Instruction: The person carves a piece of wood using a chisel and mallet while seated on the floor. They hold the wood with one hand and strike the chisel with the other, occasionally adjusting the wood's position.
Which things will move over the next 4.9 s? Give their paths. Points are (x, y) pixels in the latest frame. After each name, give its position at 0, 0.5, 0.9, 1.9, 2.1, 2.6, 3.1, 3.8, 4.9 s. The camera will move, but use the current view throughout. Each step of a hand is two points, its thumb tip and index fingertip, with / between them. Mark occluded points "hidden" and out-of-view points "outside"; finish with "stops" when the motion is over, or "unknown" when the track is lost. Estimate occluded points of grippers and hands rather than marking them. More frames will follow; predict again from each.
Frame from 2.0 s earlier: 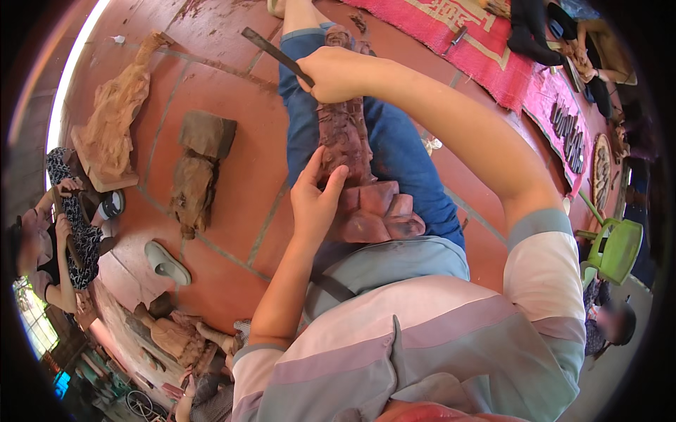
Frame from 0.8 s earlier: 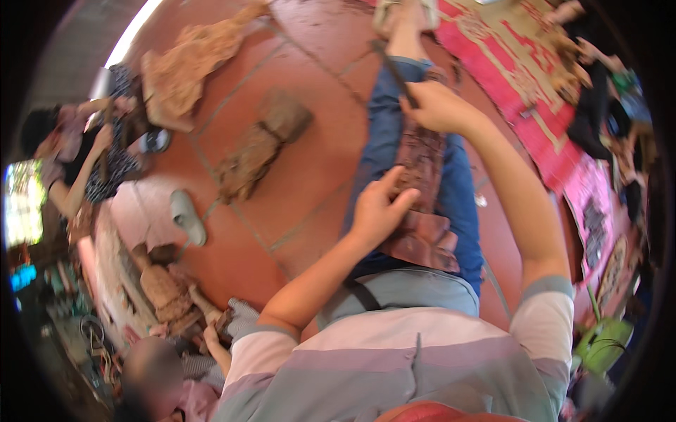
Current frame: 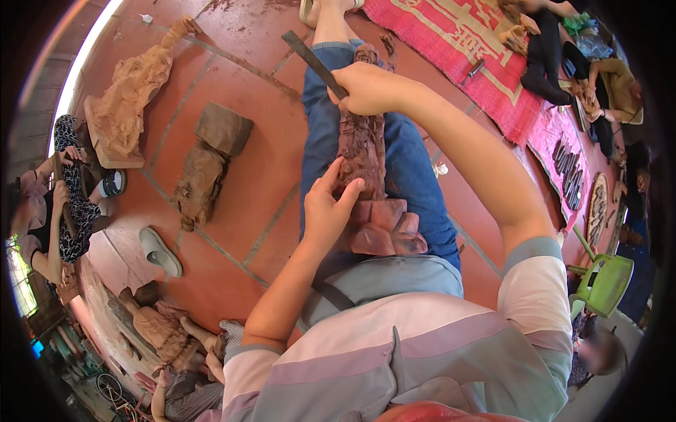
flat steel chisel: (321, 70) (327, 65) (314, 73) (325, 70) (339, 62) (322, 72) (313, 72) (308, 73) (317, 66)
left hand: (356, 183)/(338, 162) (358, 181)/(340, 159) (356, 182)/(339, 161) (371, 180)/(349, 155) (375, 179)/(353, 153) (370, 182)/(349, 155) (358, 183)/(341, 160) (357, 181)/(340, 158) (365, 181)/(346, 157)
right hand: (345, 107)/(342, 100) (346, 98)/(343, 94) (342, 100)/(338, 98) (350, 93)/(344, 90) (354, 93)/(351, 87) (347, 94)/(343, 91) (343, 97)/(339, 96) (337, 102)/(332, 98) (344, 93)/(342, 90)

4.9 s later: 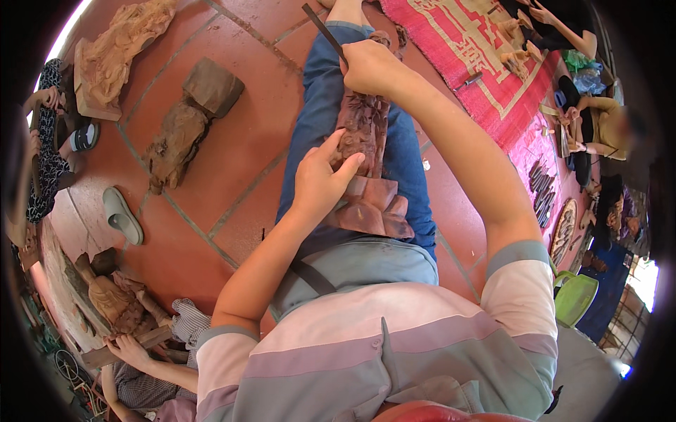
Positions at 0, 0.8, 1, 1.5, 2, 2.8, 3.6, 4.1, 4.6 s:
flat steel chisel: (331, 39) (339, 37) (343, 36) (373, 30) (456, 141) (408, 128) (405, 121) (413, 123) (423, 155)
left hand: (358, 159)/(340, 133) (356, 158)/(340, 132) (357, 158)/(341, 132) (352, 155)/(336, 127) (349, 114)/(352, 104) (354, 143)/(337, 115) (356, 139)/(337, 114) (356, 140)/(338, 115) (352, 141)/(343, 113)
right hand: (352, 70)/(349, 68) (355, 71)/(350, 69) (358, 69)/(351, 68) (366, 66)/(367, 67) (428, 128)/(431, 122) (378, 107)/(380, 104) (372, 104)/(375, 104) (376, 101)/(382, 105) (391, 125)/(394, 117)

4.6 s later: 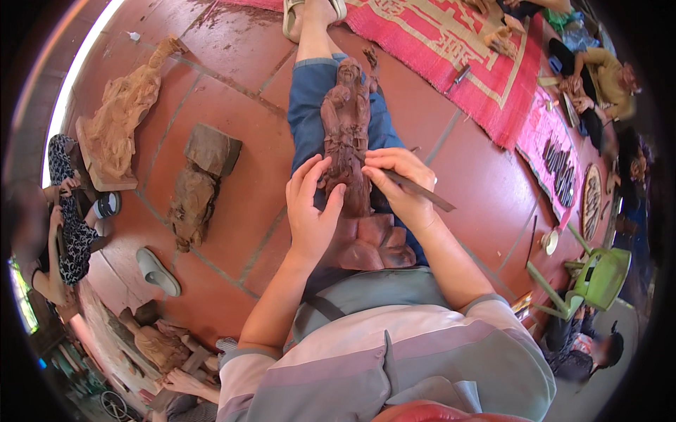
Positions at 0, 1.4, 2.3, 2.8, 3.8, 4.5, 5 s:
flat steel chisel: (410, 186) (326, 185) (327, 184) (323, 180) (321, 179) (319, 176) (316, 176)
left hand: (340, 186)/(326, 161) (342, 157)/(328, 148) (341, 153)/(329, 144) (332, 154)/(322, 138) (336, 152)/(326, 140) (342, 148)/(326, 128) (342, 148)/(322, 122)
right hand: (372, 164)/(374, 154) (306, 232)/(314, 226) (311, 228)/(323, 224) (302, 229)/(313, 223) (298, 221)/(311, 217) (299, 220)/(310, 214) (297, 216)/(303, 210)

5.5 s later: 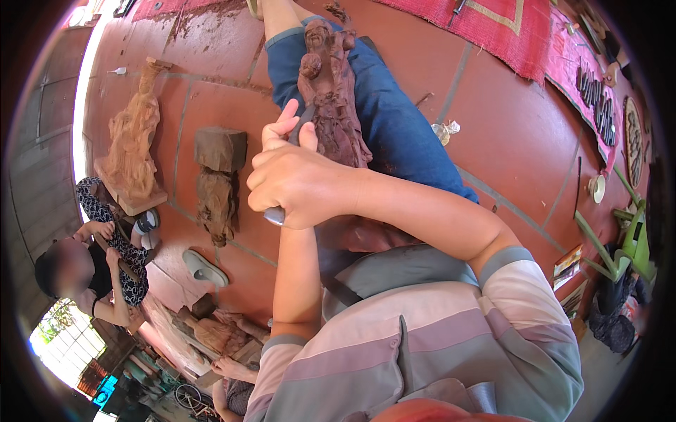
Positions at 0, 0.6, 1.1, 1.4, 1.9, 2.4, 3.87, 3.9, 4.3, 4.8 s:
flat steel chisel: (292, 160) (286, 166) (287, 158) (281, 162) (282, 153) (279, 153) stops
left hand: (320, 126)/(293, 105) (313, 134)/(291, 115) (299, 135)/(287, 119) (293, 130)/(279, 119) (292, 122)/(286, 119) (293, 125)/(276, 114) (285, 125)/(272, 118) (288, 126)/(274, 119) (285, 124)/(273, 115) (265, 125)/(269, 112)
right hand: (278, 210)/(279, 204) (273, 214)/(273, 209) (269, 209)/(269, 203) (262, 212)/(260, 207) (267, 201)/(263, 196) (259, 203)/(255, 197) (263, 203)/(256, 199) (263, 205)/(255, 201) (260, 196)/(251, 193) (260, 199)/(251, 196)

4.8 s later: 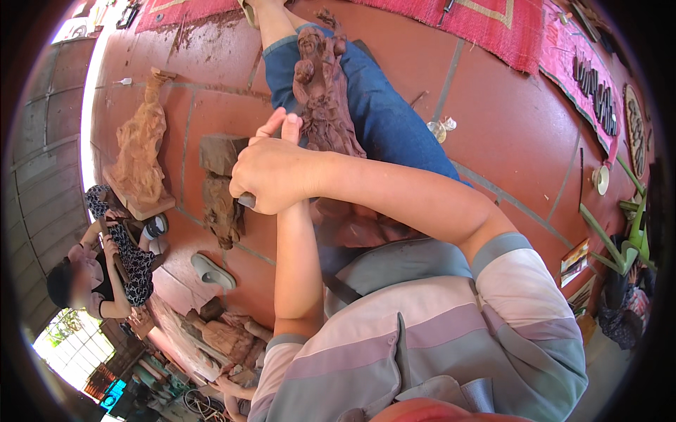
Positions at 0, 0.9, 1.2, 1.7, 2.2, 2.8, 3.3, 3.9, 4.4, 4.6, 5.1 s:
dark reddish carved wooden statue: (332, 133) (329, 122) (333, 123) (336, 118) (338, 124) (334, 131) stops
flat steel chisel: (275, 153) (279, 154) (285, 155) (293, 159) (290, 158) (293, 166) (294, 161) (295, 164) (294, 161) (286, 166) (292, 160)
left hand: (264, 129)/(268, 118) (304, 118)/(289, 118) (307, 124)/(297, 127) (315, 123)/(298, 124) (311, 122)/(289, 118) (314, 126)/(294, 122) (314, 127)/(296, 124) (312, 127)/(295, 120) (312, 127)/(289, 108) (305, 133)/(290, 121) (310, 129)/(296, 124)
right hand: (260, 198)/(252, 196) (266, 196)/(269, 186) (271, 197)/(274, 185) (275, 196)/(278, 183) (276, 188)/(275, 187) (282, 214)/(285, 210) (280, 207)/(282, 204) (285, 216)/(286, 209) (284, 214)/(281, 207) (279, 220)/(276, 213) (282, 213)/(280, 208)

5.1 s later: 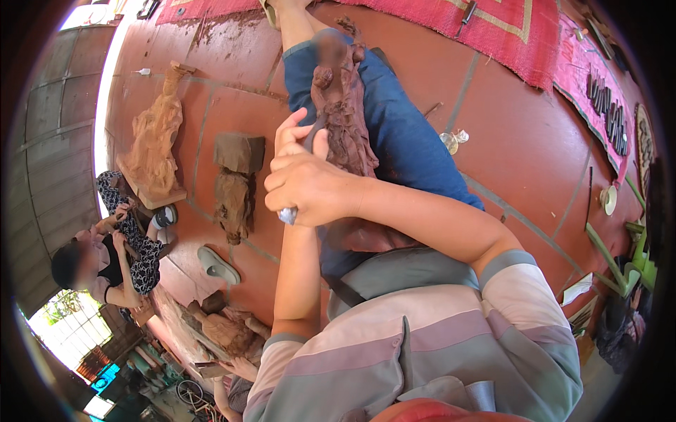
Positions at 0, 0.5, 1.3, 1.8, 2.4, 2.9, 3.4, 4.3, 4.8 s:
flat steel chisel: (304, 164) (302, 163) (300, 162) (298, 166) (297, 162) (288, 164) (287, 157) (279, 153) (287, 151)
left hand: (323, 135)/(310, 129) (323, 131)/(306, 119) (323, 131)/(307, 120) (321, 136)/(306, 124) (323, 134)/(306, 129) (313, 129)/(298, 126) (311, 128)/(297, 120) (304, 125)/(293, 123) (314, 129)/(302, 121)
right hand: (291, 214)/(289, 209) (289, 211)/(287, 204) (281, 207)/(284, 202) (287, 217)/(284, 210) (283, 210)/(281, 203) (278, 204)/(278, 197) (271, 201)/(270, 195) (261, 191)/(257, 185) (265, 190)/(268, 183)

